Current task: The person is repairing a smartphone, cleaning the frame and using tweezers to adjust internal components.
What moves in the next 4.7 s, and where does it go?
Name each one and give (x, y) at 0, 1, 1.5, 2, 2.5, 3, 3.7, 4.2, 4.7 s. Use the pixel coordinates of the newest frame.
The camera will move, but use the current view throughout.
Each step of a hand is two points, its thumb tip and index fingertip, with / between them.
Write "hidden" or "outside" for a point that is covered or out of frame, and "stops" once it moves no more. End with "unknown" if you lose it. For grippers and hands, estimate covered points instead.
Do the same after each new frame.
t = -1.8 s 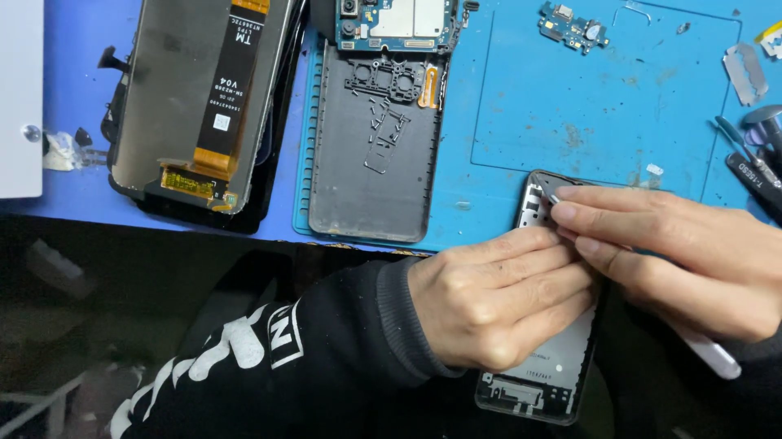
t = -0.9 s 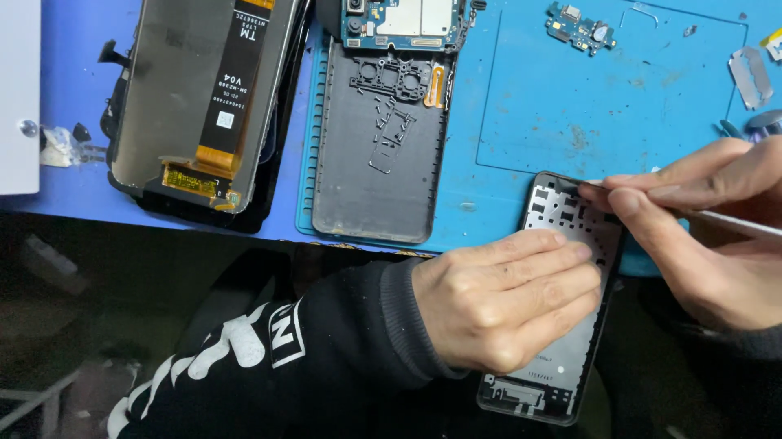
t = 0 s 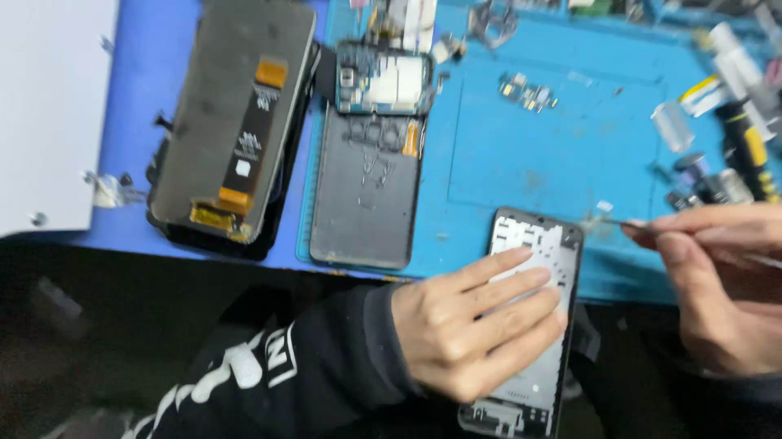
black phone frame with silver plate: (523, 324) (598, 271) (554, 248) (542, 251) stops
metal scalpel: (721, 246) outside outside (727, 348) (718, 346) (714, 346) (724, 345) (729, 348) (723, 336)
left hand: (520, 340)/(558, 313) (546, 345)/(576, 319) (528, 302)/(574, 265) (554, 298)/(590, 259) (553, 300)/(584, 262) stops
right hand: (655, 236)/(659, 234) (742, 243)/(767, 253) (713, 269)/(745, 267) (670, 282)/(674, 262) (675, 304)/(680, 264) (672, 311)/(660, 284) (681, 306)/(659, 290) (681, 306)/(655, 283) (687, 319)/(660, 295)

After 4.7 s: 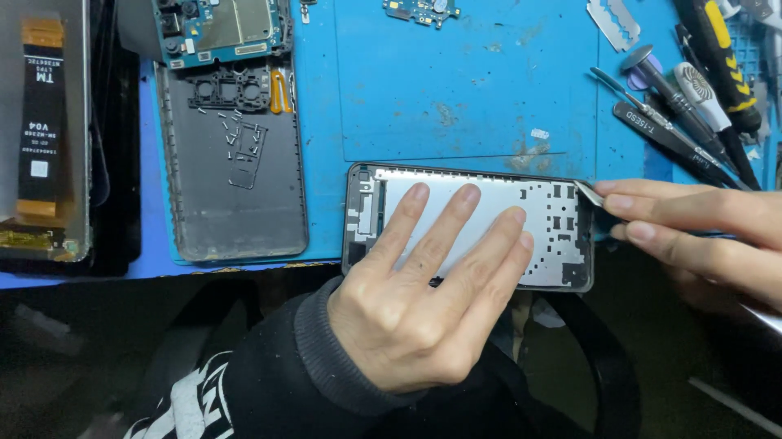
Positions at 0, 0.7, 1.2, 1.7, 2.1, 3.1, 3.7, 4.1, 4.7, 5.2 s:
black phone frame with silver plate: (469, 228) (472, 232) (473, 234) (472, 234) (472, 235) (457, 231) (450, 231) (439, 235) (453, 231) (445, 229)
metal scalpel: (696, 279) (677, 279) (675, 275) (618, 253) (651, 259) (619, 244) (599, 235) (551, 234) (664, 223) (566, 218)
left hand: (488, 283)/(520, 233) (491, 287)/(516, 239) (489, 293)/(517, 240) (487, 295)/(512, 248) (488, 304)/(508, 262) (452, 293)/(471, 254) (451, 295)/(460, 257) (449, 296)/(459, 257) (455, 291)/(466, 256) (442, 292)/(467, 252)
right hand: (657, 264)/(623, 243) (639, 251)/(592, 224) (615, 257)/(583, 228) (588, 233)/(554, 214) (605, 247)/(566, 221) (557, 233)/(527, 208) (549, 227)/(512, 200) (513, 215)/(489, 198) (608, 196)/(610, 192) (508, 196)/(497, 186)

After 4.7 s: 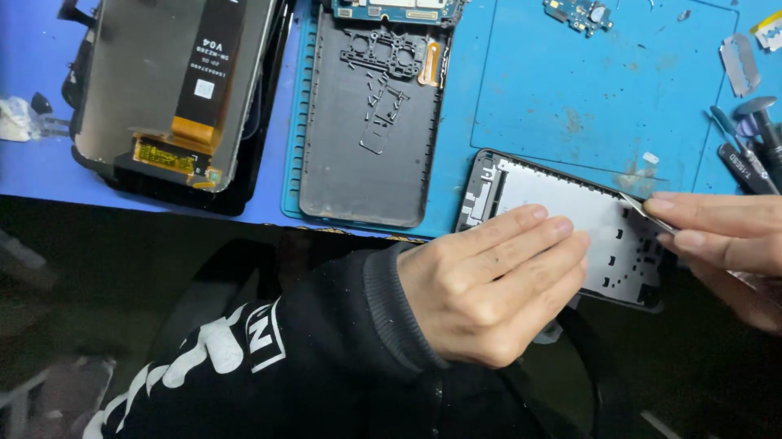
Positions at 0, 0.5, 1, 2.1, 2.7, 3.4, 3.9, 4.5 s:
black phone frame with silver plate: (562, 233) (559, 229) (550, 227) (537, 228) (534, 228) stops
metal scalpel: (727, 268) (667, 244) (642, 249) (624, 239) (623, 246) (615, 242) (606, 241) (612, 249)
left hand: (550, 289)/(574, 259) (542, 288)/(580, 254) (546, 286)/(560, 257) (540, 292)/(550, 257) (536, 292)/(551, 255) (532, 295)/(550, 257) (537, 292)/(554, 257) (539, 293)/(555, 261)
right hand: (671, 234)/(684, 229) (602, 213)/(604, 200) (587, 220)/(570, 197) (558, 218)/(550, 196) (560, 202)/(571, 192) (569, 216)/(553, 195) (545, 202)/(553, 192) (565, 201)/(534, 170)

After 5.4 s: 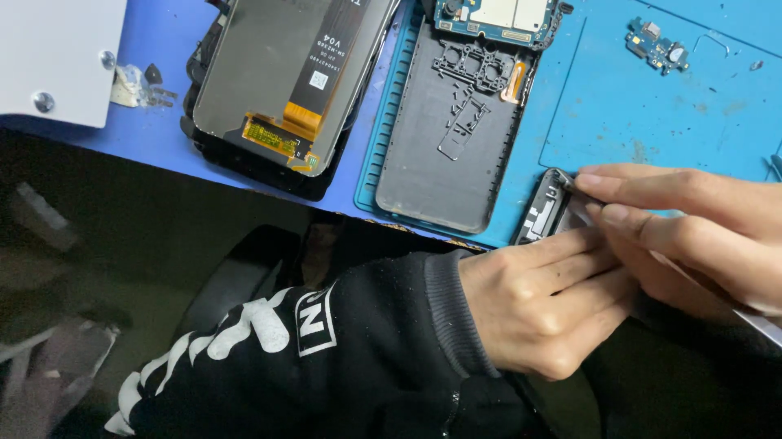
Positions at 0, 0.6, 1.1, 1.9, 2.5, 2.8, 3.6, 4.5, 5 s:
black phone frame with silver plate: (599, 251) (601, 253) (666, 273) (745, 367) (731, 348) (730, 347) (717, 347) (712, 348) (699, 346)
metal scalpel: (676, 267) (670, 278) outside outside outside outside outside outside outside
left hand: (601, 310)/(623, 283) (600, 319)/(619, 287) (691, 325)/(699, 289) (707, 376)/(753, 360) (717, 365)/(749, 352) (717, 365)/(747, 347) (692, 362)/(725, 345) (685, 368)/(720, 348) (674, 367)/(704, 346)
right hand: (606, 230)/(605, 210) (635, 240)/(601, 196) (765, 241)/(780, 250) (769, 316)/outside (741, 305)/outside (760, 312)/outside (774, 338)/(750, 295) (764, 328)/(757, 295) (753, 329)/(742, 294)

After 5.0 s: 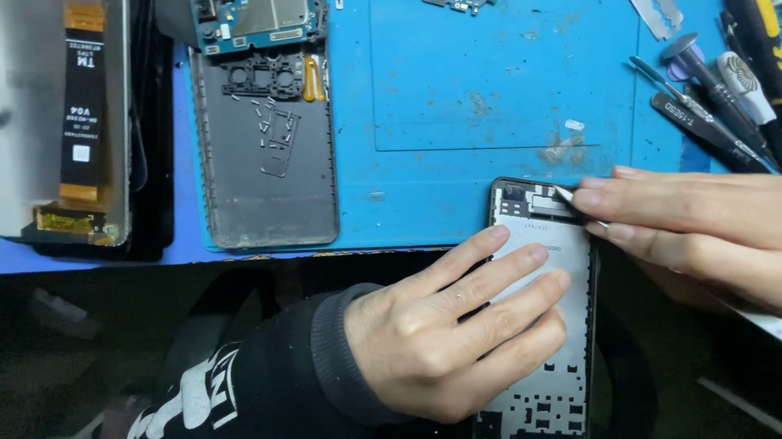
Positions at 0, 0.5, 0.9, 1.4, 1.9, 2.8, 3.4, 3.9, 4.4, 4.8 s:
black phone frame with silver plate: (538, 312) (529, 313) (523, 314) (525, 316) (523, 319) stops
metal scalpel: (678, 278) (633, 263) (627, 264) (626, 266) (636, 272) (638, 287) (627, 291) (631, 291) (637, 283) (631, 277)
left hand: (518, 342)/(540, 311) (519, 347)/(538, 315) (514, 339)/(528, 313) (512, 344)/(528, 315) (506, 352)/(526, 320) (504, 350)/(520, 327) (506, 350)/(528, 319) (497, 348)/(529, 319) (509, 352)/(527, 321) (505, 350)/(531, 317)
right hand: (632, 261)/(598, 231) (611, 259)/(554, 222) (581, 253)/(544, 222) (585, 244)/(552, 221) (598, 247)/(556, 216) (585, 257)/(567, 223) (581, 264)/(548, 225) (589, 247)/(561, 218) (596, 250)/(562, 226) (596, 245)/(548, 212)

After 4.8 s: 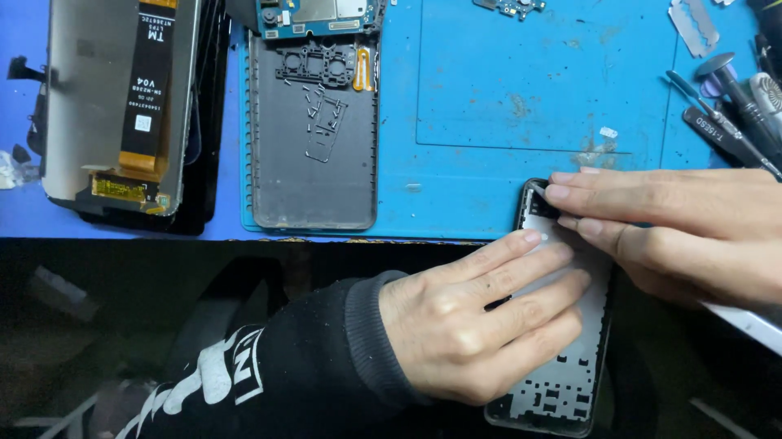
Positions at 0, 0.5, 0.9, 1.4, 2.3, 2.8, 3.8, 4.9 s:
black phone frame with silver plate: (555, 309) (561, 319) (572, 315) (561, 302) (550, 231) (544, 233) (531, 232) (534, 238)
metal scalpel: (660, 273) (657, 295) (714, 256) (702, 299) outside (740, 327) (749, 306) (759, 308)
left hand: (536, 335)/(564, 304) (541, 340)/(574, 311) (528, 343)/(583, 337) (542, 340)/(609, 319) (533, 289)/(579, 237) (533, 278)/(567, 229) (540, 267)/(561, 227) (541, 273)/(559, 236)
right hand: (624, 242)/(580, 207) (612, 274)/(573, 231) (650, 228)/(681, 216) (681, 278)/(717, 260) (668, 275)/(694, 237) (666, 256)/(660, 236) (693, 263)/(697, 234) (703, 268)/(688, 253)

